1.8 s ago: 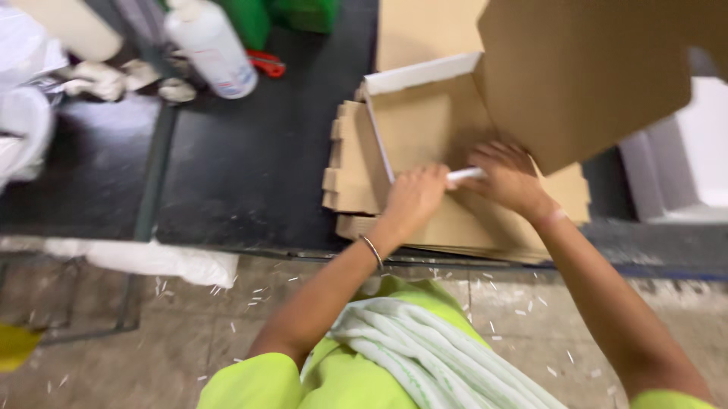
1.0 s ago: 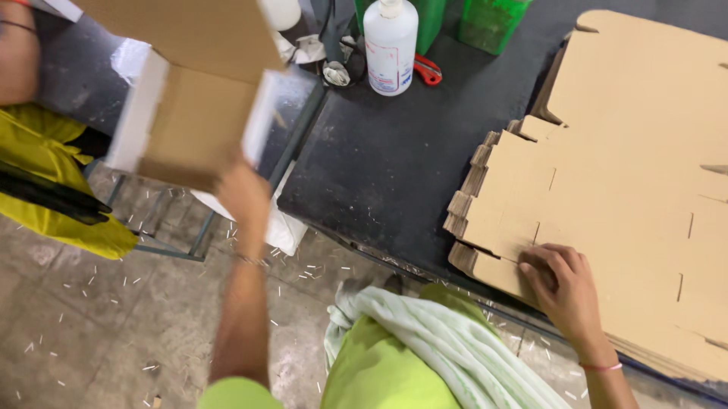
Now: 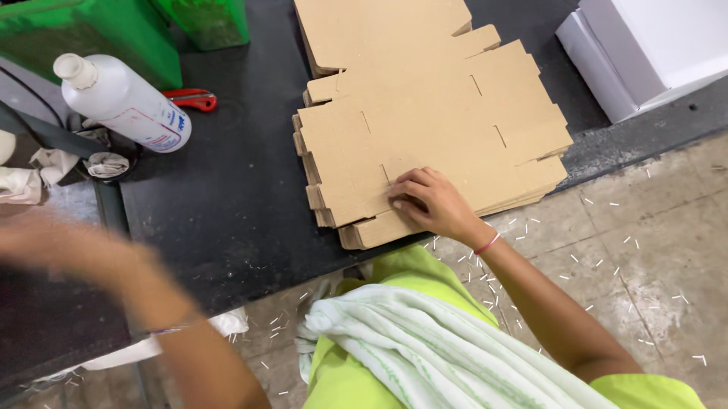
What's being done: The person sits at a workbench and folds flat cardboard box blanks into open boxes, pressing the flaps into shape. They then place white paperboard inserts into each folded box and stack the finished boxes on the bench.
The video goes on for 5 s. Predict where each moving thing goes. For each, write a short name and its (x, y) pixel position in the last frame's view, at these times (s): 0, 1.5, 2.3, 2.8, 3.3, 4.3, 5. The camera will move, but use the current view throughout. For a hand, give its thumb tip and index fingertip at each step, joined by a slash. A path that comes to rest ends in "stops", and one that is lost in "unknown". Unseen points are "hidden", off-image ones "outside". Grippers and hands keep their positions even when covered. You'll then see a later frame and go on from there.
brown and white cardboard box blank: (421, 102) (421, 102) (428, 117) (428, 115) (449, 83) (419, 100) (412, 114)
right hand: (397, 207)/(394, 197) (408, 206)/(407, 199) (525, 128)/(560, 96) (539, 115)/(563, 84) (569, 106)/(561, 87) (441, 165)/(446, 133) (513, 45)/(478, 65)

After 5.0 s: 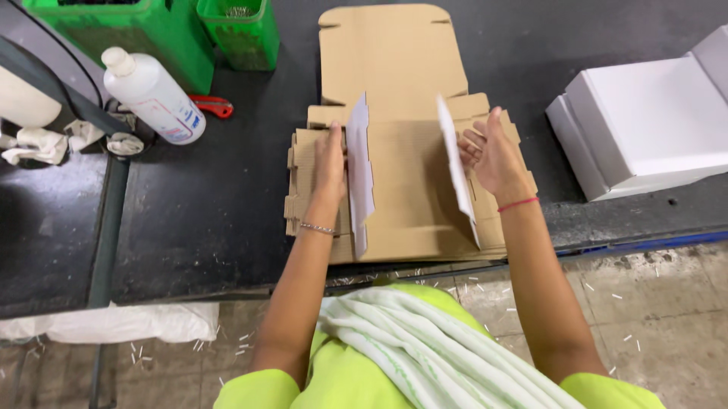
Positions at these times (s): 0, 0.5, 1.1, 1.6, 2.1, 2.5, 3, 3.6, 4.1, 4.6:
brown and white cardboard box blank: (400, 153) (412, 148) (398, 143) (396, 146) (395, 142) (392, 144) (393, 151) (391, 140) (393, 137) (393, 146)
left hand: (337, 123)/(349, 134) (351, 129)/(347, 125) (364, 141)/(350, 120) (350, 109)/(351, 118) (294, 123)/(309, 119) (273, 268)/(281, 250) (378, 267)/(378, 237) (355, 246)/(352, 219) (304, 91)/(332, 96) (301, 110)/(336, 127)
right hand: (497, 109)/(470, 123) (457, 135)/(455, 134) (431, 137)/(448, 110) (436, 107)/(434, 118) (503, 107)/(476, 108) (572, 238)/(527, 233) (529, 262)/(481, 201) (410, 250)/(400, 234) (412, 243)/(406, 235) (417, 238)/(405, 229)

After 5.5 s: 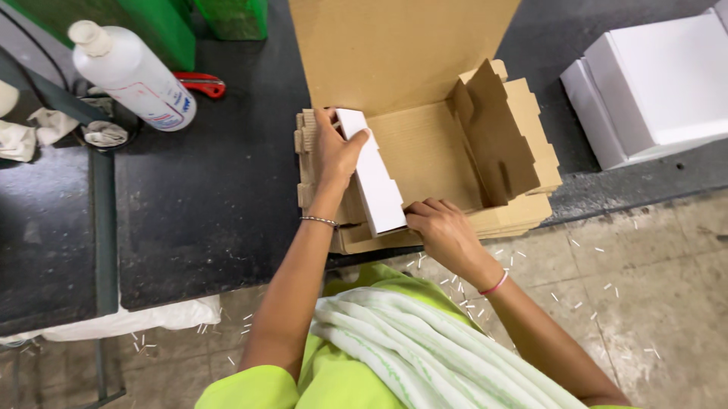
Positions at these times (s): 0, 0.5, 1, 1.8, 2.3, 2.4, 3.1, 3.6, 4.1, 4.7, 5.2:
brown and white cardboard box blank: (415, 125) (412, 118) (434, 101) (407, 96) (429, 127) (431, 128) (432, 121) (429, 107) (435, 120) (402, 122) outside
left hand: (367, 132)/(340, 110) (366, 135)/(339, 121) (444, 173)/(431, 143) (386, 161)/(384, 128) (353, 187)/(359, 194) (352, 181)/(360, 181) (416, 214)/(400, 206) (393, 179)/(389, 141) (417, 191)/(408, 184) (379, 211)/(382, 195) (129, 298)/(93, 277)
right hand: (424, 230)/(409, 223) (401, 211)/(400, 179) (453, 175)/(453, 163) (531, 144)/(509, 110) (472, 202)/(469, 191) (473, 209)/(468, 192) (490, 182)/(462, 172) (463, 153)/(442, 126) (438, 188)/(443, 167) (422, 214)/(420, 197) (396, 208)/(396, 190)

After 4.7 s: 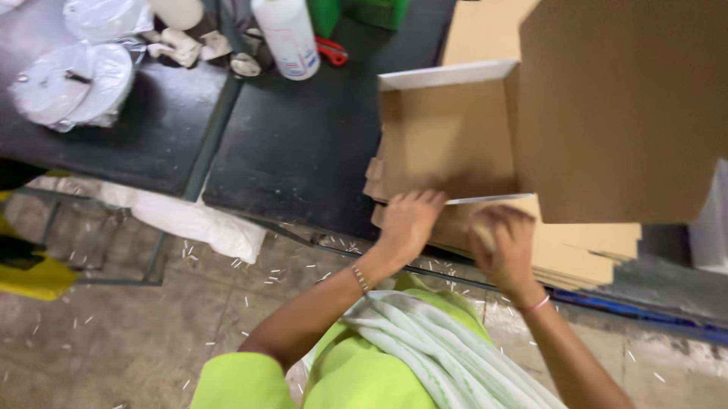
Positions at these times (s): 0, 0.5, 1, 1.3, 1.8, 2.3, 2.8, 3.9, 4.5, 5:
brown and white cardboard box blank: (483, 131) (137, 108) (26, 25) (102, 41) hidden hidden hidden hidden hidden hidden
brown and white cardboard box blank: hidden (507, 146) (507, 146) (507, 146) (507, 146) (507, 146) (520, 157) (539, 147) (523, 146) (525, 138)
left hand: (429, 210)/(438, 197) (203, 196)/(187, 167) (120, 60)/(60, 14) (287, 109)/(275, 73) (378, 179)/(375, 156) (346, 187)/(342, 169) (388, 201)/(371, 178) (395, 204)/(368, 178) (402, 209)/(402, 181) (497, 249)/(490, 198)
right hand: (468, 227)/(473, 209) (446, 213)/(453, 197) (444, 215)/(450, 202) (433, 214)/(440, 202) (413, 143)/(442, 108) (370, 291)/(364, 256) (595, 251)/(648, 243) (623, 229)/(614, 216) (595, 240)/(596, 230) (493, 224)/(532, 196)

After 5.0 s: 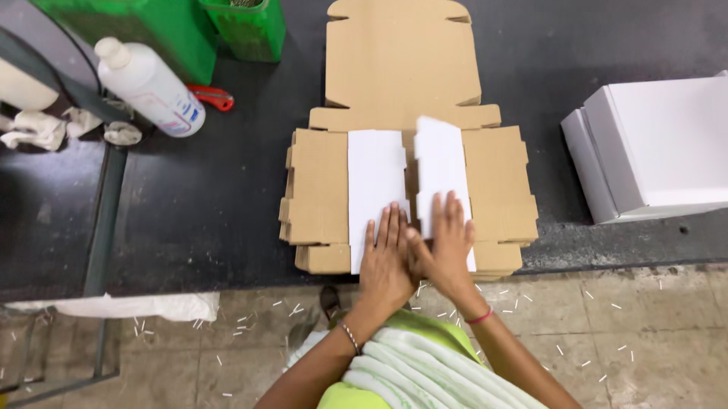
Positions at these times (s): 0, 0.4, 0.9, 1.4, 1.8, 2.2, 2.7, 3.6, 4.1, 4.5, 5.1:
brown and white cardboard box blank: (407, 148) (401, 151) (403, 162) (392, 161) (389, 156) (392, 161) (388, 164) (397, 169) (406, 171) (392, 161) (391, 166)
left hand: (418, 254)/(398, 208) (404, 227)/(386, 194) (348, 134)/(346, 135) (352, 157)/(346, 133) (354, 136)/(351, 134) (318, 111)/(339, 132) (299, 131)/(311, 132) (357, 290)/(355, 267) (366, 240)/(351, 201) (309, 220)/(306, 232) (251, 225)/(293, 202)
right hand: (410, 231)/(438, 194) (421, 214)/(431, 189) (461, 143)/(459, 148) (423, 164)/(436, 137) (416, 145)/(424, 146) (474, 102)/(467, 138) (493, 125)/(461, 133) (384, 318)/(393, 270) (374, 318)/(371, 264) (379, 321)/(374, 263) (405, 268)/(386, 250)

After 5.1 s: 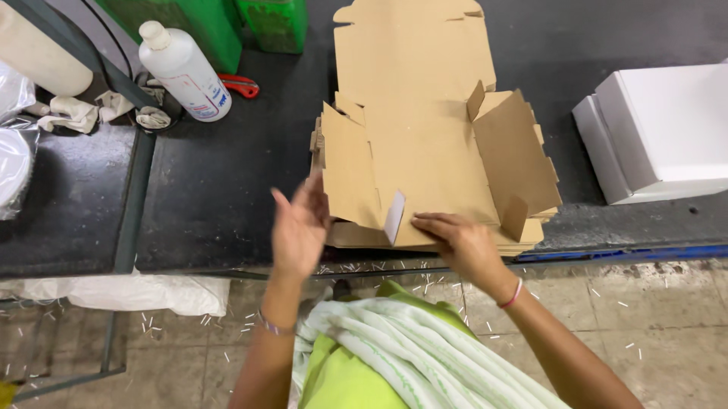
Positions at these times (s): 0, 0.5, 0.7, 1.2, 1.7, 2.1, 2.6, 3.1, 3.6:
left hand: (289, 194)/(325, 176) (318, 92)/(360, 97) (341, 87)/(377, 103) (334, 107)/(360, 129) (328, 112)/(362, 114) (342, 128)/(362, 115) (374, 156)/(377, 122) (379, 157)/(368, 119) (383, 156)/(370, 119)
right hand: (434, 238)/(416, 220) (433, 236)/(422, 229) (431, 236)/(425, 228) (429, 233)/(426, 226) (433, 233)/(428, 222) (425, 233)/(394, 211) (434, 234)/(396, 222) (431, 245)/(405, 238) (429, 245)/(412, 236)

